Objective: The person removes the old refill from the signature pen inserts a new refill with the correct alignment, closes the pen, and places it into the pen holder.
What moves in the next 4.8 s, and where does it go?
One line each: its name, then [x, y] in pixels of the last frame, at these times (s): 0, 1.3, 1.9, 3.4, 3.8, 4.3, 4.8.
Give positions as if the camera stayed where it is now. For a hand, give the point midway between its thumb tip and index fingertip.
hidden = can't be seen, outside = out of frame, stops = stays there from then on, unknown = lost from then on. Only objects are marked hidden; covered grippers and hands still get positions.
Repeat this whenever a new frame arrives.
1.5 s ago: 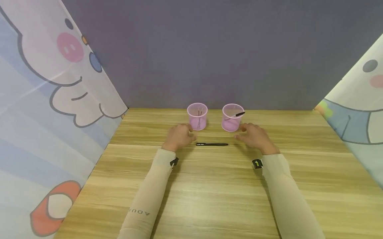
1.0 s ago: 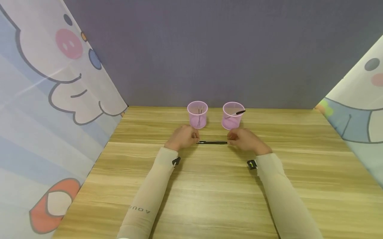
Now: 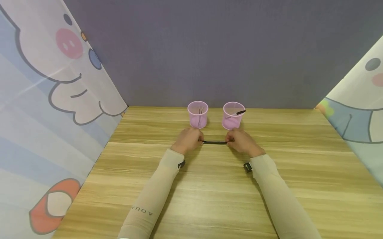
black pen half with clip: [207, 143] [208, 137] [207, 134] [207, 131] stops
black pen half with refill: [222, 143] [223, 137] [223, 134] [222, 129] stops
left hand: [202, 145] [203, 140] [204, 136] [203, 133] stops
right hand: [229, 145] [229, 138] [229, 136] [230, 131] stops

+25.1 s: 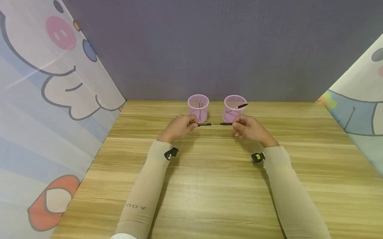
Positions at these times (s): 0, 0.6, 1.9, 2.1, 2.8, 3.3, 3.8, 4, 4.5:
black pen half with clip: [201, 124] [200, 124] [200, 129] [200, 131] [201, 139] stops
left hand: [196, 126] [196, 126] [195, 130] [196, 133] [196, 141] [197, 143] [197, 143] [200, 140] [205, 128]

